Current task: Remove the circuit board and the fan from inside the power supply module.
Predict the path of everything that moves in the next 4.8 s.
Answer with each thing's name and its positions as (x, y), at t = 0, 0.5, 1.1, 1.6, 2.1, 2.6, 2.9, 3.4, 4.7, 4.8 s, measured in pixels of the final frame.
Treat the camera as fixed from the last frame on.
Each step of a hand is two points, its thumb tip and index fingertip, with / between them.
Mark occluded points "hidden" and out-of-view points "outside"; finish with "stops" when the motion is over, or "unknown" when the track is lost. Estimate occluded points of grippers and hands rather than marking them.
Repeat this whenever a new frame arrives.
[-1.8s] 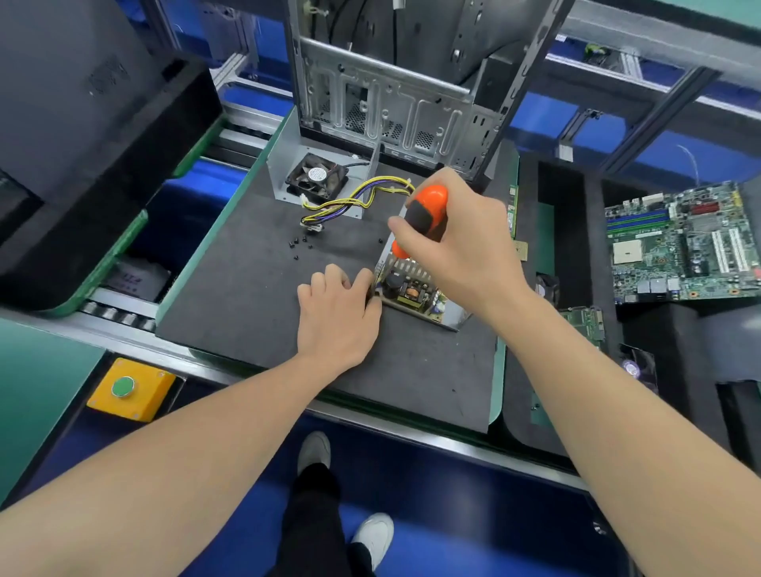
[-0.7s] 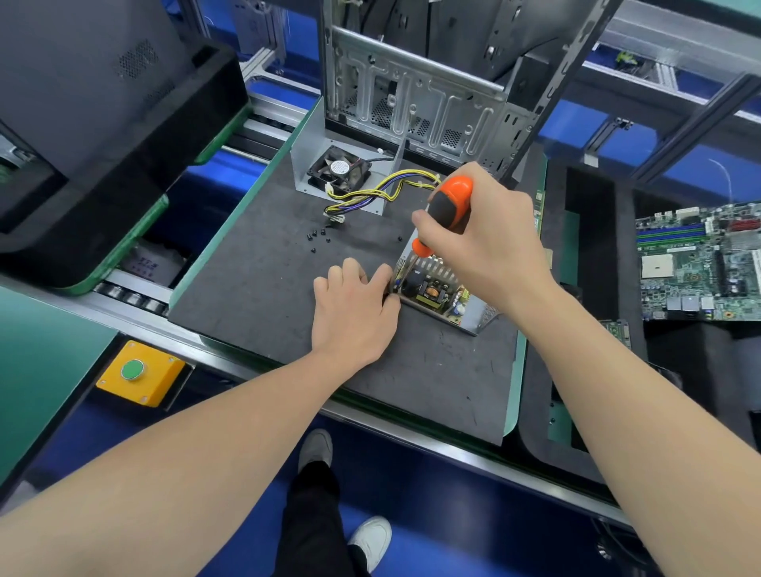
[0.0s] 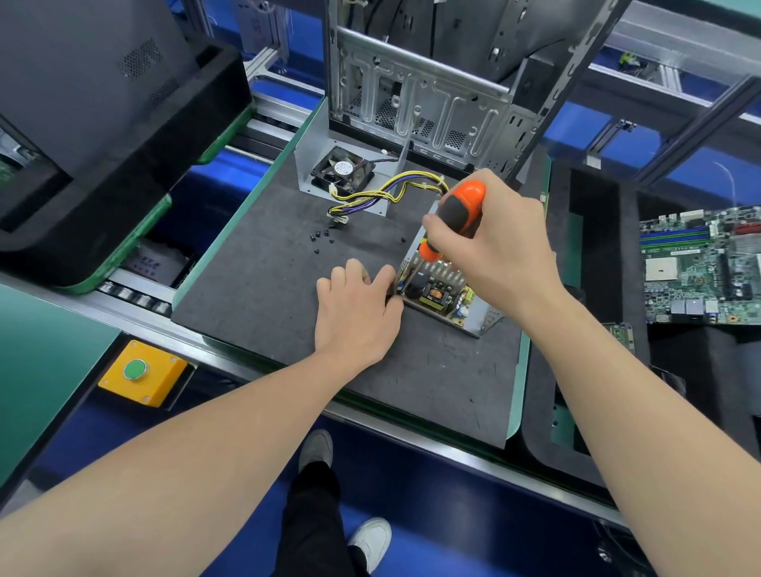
right hand: (431, 214)/(450, 208) (430, 212)/(452, 208) (425, 217)/(446, 210) (425, 220)/(447, 210) (428, 216)/(450, 209) (428, 216)/(450, 207) (427, 217)/(453, 210) (406, 222)/(448, 213) (418, 203)/(439, 199) (429, 213)/(424, 201)

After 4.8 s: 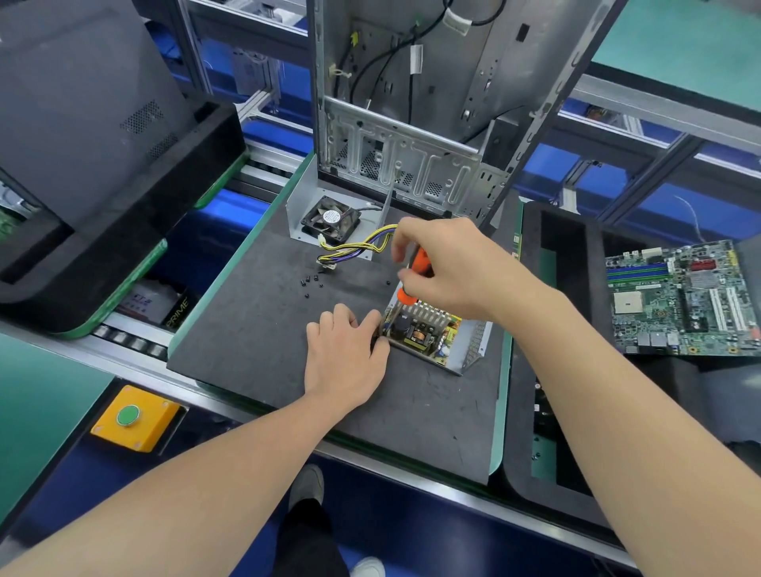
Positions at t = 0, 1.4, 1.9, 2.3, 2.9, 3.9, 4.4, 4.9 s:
orange and black screwdriver: (413, 280) (404, 277) (400, 285) (399, 277) (414, 276) (446, 300) (447, 311) (451, 310)
right hand: (406, 269)/(401, 259) (395, 275)/(387, 261) (384, 265)/(395, 263) (384, 278)/(386, 266) (404, 259)/(409, 256) (439, 287)/(445, 283) (442, 299)/(446, 296) (450, 299)/(455, 296)

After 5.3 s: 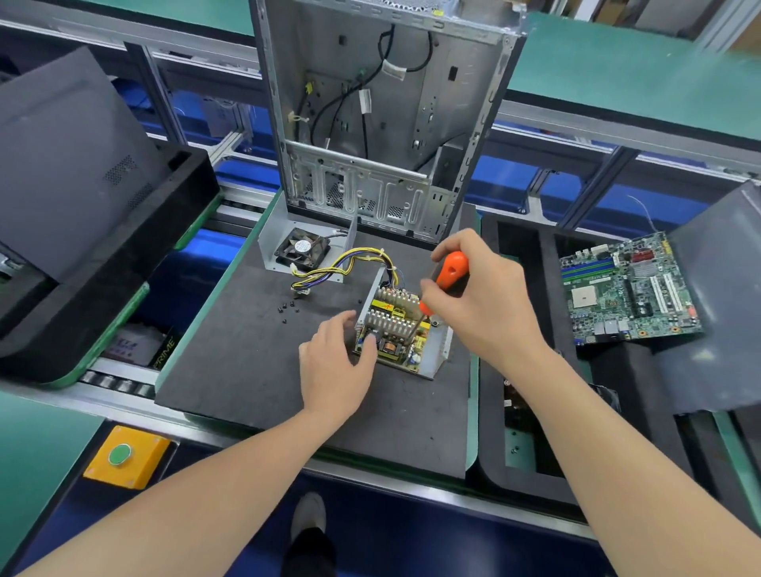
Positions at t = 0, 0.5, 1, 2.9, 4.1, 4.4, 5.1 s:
orange and black screwdriver: (440, 285) (488, 253) (497, 250) (443, 254) (468, 296) (475, 307) (464, 288)
open power supply module with circuit board and wires: (402, 328) (403, 325) (405, 322) (414, 309) (414, 313) (405, 305) (410, 304)
left hand: (369, 336)/(356, 318) (366, 332)/(367, 302) (389, 283)/(374, 279) (382, 283)/(413, 257) (395, 292)/(379, 289) (381, 277)/(374, 280) (434, 349)/(423, 270)
right hand: (425, 283)/(436, 263) (478, 249)/(488, 234) (485, 245)/(497, 233) (422, 270)/(419, 249) (455, 282)/(465, 288) (443, 287)/(470, 299) (448, 248)/(462, 267)

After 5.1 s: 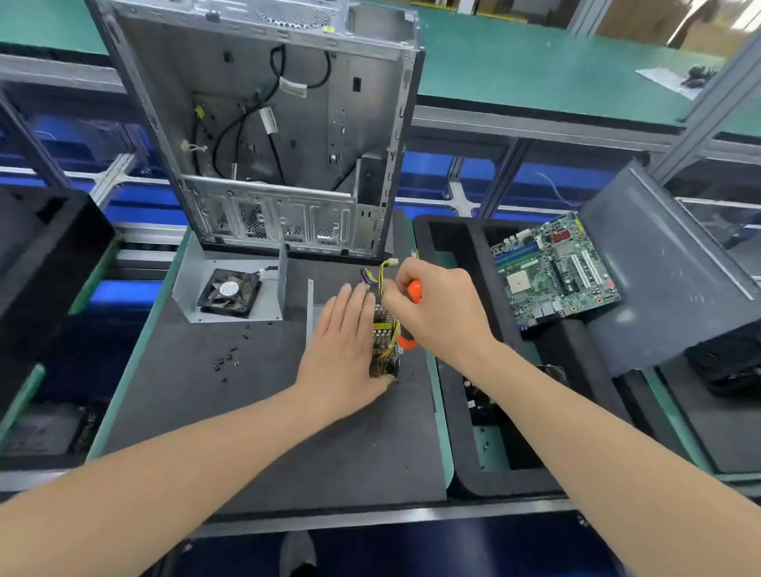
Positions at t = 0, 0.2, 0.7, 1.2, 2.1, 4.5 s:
orange and black screwdriver: (411, 319) (435, 321) (412, 331) (406, 329) (400, 329) (399, 313)
left hand: (392, 376)/(365, 297) (398, 366)/(367, 294) (398, 362)/(369, 317) (397, 359)/(370, 314) (393, 361)/(368, 314) (371, 370)/(378, 353)
right hand: (387, 280)/(406, 298) (415, 285)/(434, 305) (397, 315)/(409, 312) (392, 310)/(404, 310) (380, 316)/(399, 314) (367, 278)/(377, 331)

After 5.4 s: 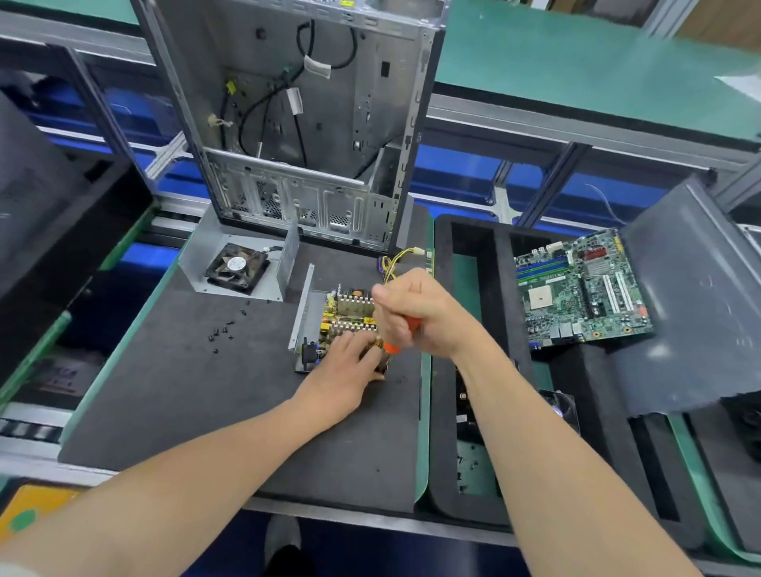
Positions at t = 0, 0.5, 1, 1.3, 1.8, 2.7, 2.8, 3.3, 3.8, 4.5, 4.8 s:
orange and black screwdriver: (401, 333) (380, 315) (375, 333) (381, 315) (374, 319) (388, 328) (389, 330) (382, 336) (386, 339) (387, 326) (386, 330)
left hand: (376, 371)/(373, 355) (376, 380)/(374, 359) (369, 368)/(380, 354) (375, 382)/(373, 363) (361, 394)/(370, 363) (372, 374)/(374, 362) (376, 373)/(374, 361) (373, 374)/(378, 358) (365, 373)/(375, 363) (376, 377)/(379, 361) (385, 350)/(393, 339)
right hand: (369, 289)/(398, 330) (339, 297)/(369, 320) (387, 257)/(380, 327) (337, 299)/(369, 330) (328, 292)/(367, 334) (362, 291)/(408, 312) (369, 307)/(404, 309) (357, 309)/(388, 316) (370, 311)/(393, 314) (375, 332)/(377, 326) (382, 338)/(373, 324)

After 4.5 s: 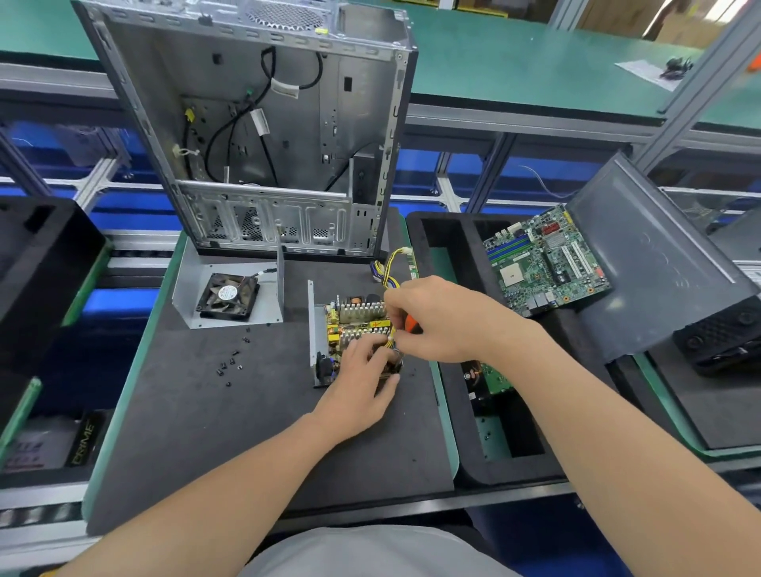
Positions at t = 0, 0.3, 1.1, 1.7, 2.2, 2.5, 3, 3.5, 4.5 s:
orange and black screwdriver: (409, 326) (409, 329) (413, 329) (414, 324) (419, 323) (412, 322) (373, 306) (358, 305) (345, 285)
left hand: (394, 375)/(394, 360) (406, 348)/(413, 337) (424, 349)/(412, 352) (380, 361)/(398, 335) (389, 386)/(389, 372) (380, 392)/(376, 394) (255, 362)/(250, 363) (282, 344)/(289, 329) (316, 316)/(324, 277)
right hand: (399, 333)/(400, 327) (405, 337)/(397, 326) (415, 346)/(407, 341) (401, 311)/(413, 307) (407, 308)/(418, 309) (400, 306)/(412, 306) (363, 289)/(371, 291) (346, 291)/(353, 292) (333, 274)/(337, 272)

